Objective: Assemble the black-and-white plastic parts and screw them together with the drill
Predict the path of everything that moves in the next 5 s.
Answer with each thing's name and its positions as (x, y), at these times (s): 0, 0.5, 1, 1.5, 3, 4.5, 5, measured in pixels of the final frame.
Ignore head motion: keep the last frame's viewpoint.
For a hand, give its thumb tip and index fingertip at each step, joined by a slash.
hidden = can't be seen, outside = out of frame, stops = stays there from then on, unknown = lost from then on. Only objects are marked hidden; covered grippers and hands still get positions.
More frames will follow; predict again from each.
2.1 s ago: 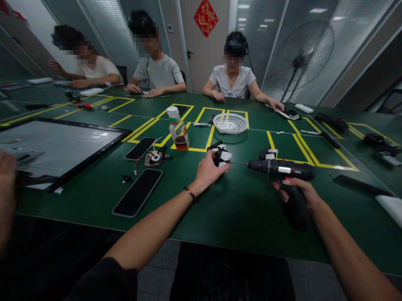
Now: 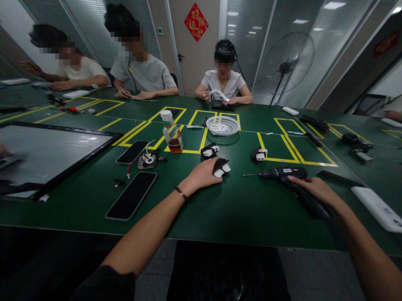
black-and-white plastic part: (221, 168) (216, 156) (218, 156) (219, 156) (225, 162) stops
left hand: (222, 178)/(222, 158) (219, 163)/(213, 148) (219, 160)/(219, 156) (220, 160)/(219, 157) (230, 169)/(223, 158) (225, 164)/(226, 158) (227, 167)/(226, 158)
right hand: (293, 178)/(296, 187) (288, 175)/(299, 180) (221, 176)/(223, 173) (228, 172)/(225, 172) (237, 164)/(231, 159) (232, 168)/(225, 160) (233, 168)/(226, 164)

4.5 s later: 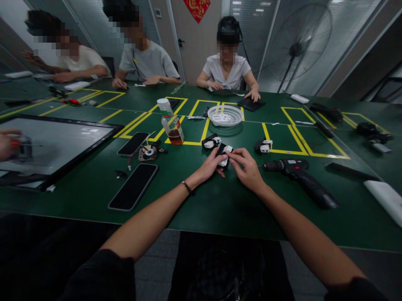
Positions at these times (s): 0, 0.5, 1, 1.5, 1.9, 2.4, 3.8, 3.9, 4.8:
black-and-white plastic part: (224, 155) (225, 155) (216, 152) (218, 153) (224, 155) (225, 156) (226, 158) stops
left hand: (226, 156)/(227, 150) (228, 160)/(228, 150) (217, 148)/(219, 149) (219, 149)/(220, 150) (228, 158)/(225, 149) (229, 160)/(227, 150) (233, 164)/(230, 150) stops
right hand: (233, 161)/(226, 152) (234, 160)/(227, 155) (235, 167)/(232, 161) (238, 176)/(237, 178) (239, 160)/(237, 161) (236, 160)/(235, 159) (235, 161)/(231, 160) (235, 161)/(231, 160) (234, 164)/(239, 152)

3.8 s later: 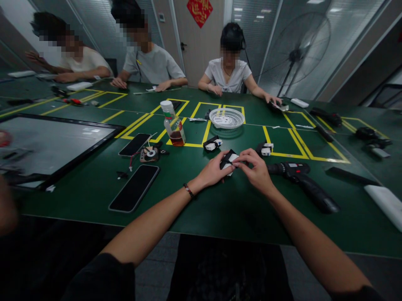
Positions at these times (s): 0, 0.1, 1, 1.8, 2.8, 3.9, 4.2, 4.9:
left hand: (235, 167)/(233, 152) (236, 167)/(233, 153) (234, 169)/(231, 151) (237, 166)/(234, 154) (235, 166)/(233, 154) (233, 160)/(233, 154) stops
right hand: (238, 163)/(234, 162) (238, 163)/(234, 162) (237, 166)/(242, 155) (237, 163)/(238, 156) (236, 162)/(235, 156) stops

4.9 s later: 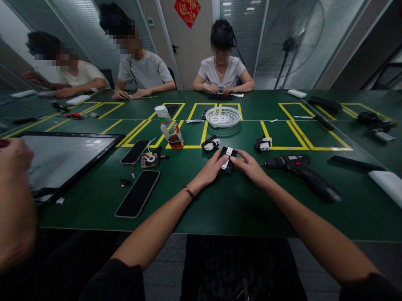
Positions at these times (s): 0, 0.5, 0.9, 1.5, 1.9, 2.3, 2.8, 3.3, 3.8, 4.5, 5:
black cordless drill: (300, 168) (300, 168) (300, 168) (303, 168) (307, 169) (314, 171) (273, 158) (275, 161) stops
black-and-white plastic part: (228, 158) (232, 153) (242, 142) (238, 144) stops
black-and-white plastic part: (210, 145) (210, 145) (210, 145) (213, 143) (213, 142) (208, 144) (208, 151) stops
left hand: (228, 157)/(230, 153) (235, 153)/(233, 147) (249, 145)/(239, 135) (220, 134)/(211, 129) (216, 145)/(212, 145) (210, 142)/(213, 144) (205, 146)/(212, 148) (208, 150)/(214, 152) (211, 151)/(210, 146) stops
right hand: (233, 159)/(231, 151) (242, 158)/(242, 146) (309, 173)/(312, 158) (307, 178)/(308, 171) unknown

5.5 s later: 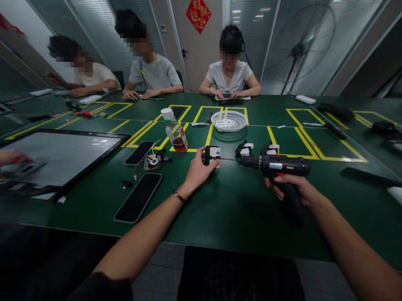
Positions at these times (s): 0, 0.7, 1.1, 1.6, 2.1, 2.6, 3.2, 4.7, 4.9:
black cordless drill: (284, 174) (283, 176) (284, 176) (282, 175) (284, 178) (282, 178) (283, 177) (286, 177) (293, 178)
black-and-white plastic part: (212, 156) (212, 156) (212, 156) (210, 157) (213, 157) (213, 157) (213, 157) (216, 160) (219, 165)
left hand: (218, 161)/(209, 148) (219, 162)/(209, 147) (219, 161)/(209, 149) (213, 155)/(211, 152) (219, 160)/(210, 149) (219, 161)/(211, 149) (219, 161)/(211, 149) (219, 168)/(215, 151) (222, 173)/(220, 154)
right hand: (276, 179)/(269, 183) (273, 180)/(269, 186) (274, 180)/(268, 185) (273, 179)/(267, 184) (275, 183)/(267, 187) (273, 183)/(265, 187) (274, 182)/(266, 187) (275, 175)/(270, 180) (285, 174)/(277, 176)

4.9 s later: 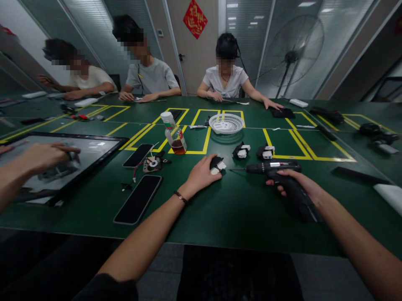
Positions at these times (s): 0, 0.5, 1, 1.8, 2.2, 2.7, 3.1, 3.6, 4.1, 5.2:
black cordless drill: (286, 176) (302, 181) (297, 176) (302, 180) stops
left hand: (220, 174)/(218, 155) (218, 177)/(220, 154) (218, 169)/(213, 149) (224, 167)/(217, 152) (226, 166)/(223, 156) (230, 172)/(225, 157) (230, 172)/(223, 156) (231, 173)/(223, 156) (230, 173)/(224, 157) (222, 164)/(218, 155)
right hand: (279, 172)/(272, 175) (300, 179)/(303, 190) (288, 172)/(295, 174) (240, 164)/(236, 165) (240, 164)/(234, 161) (235, 167)/(234, 166) (235, 168)/(233, 167) (233, 170)/(234, 168) (233, 170)/(234, 165) (231, 176)/(230, 177)

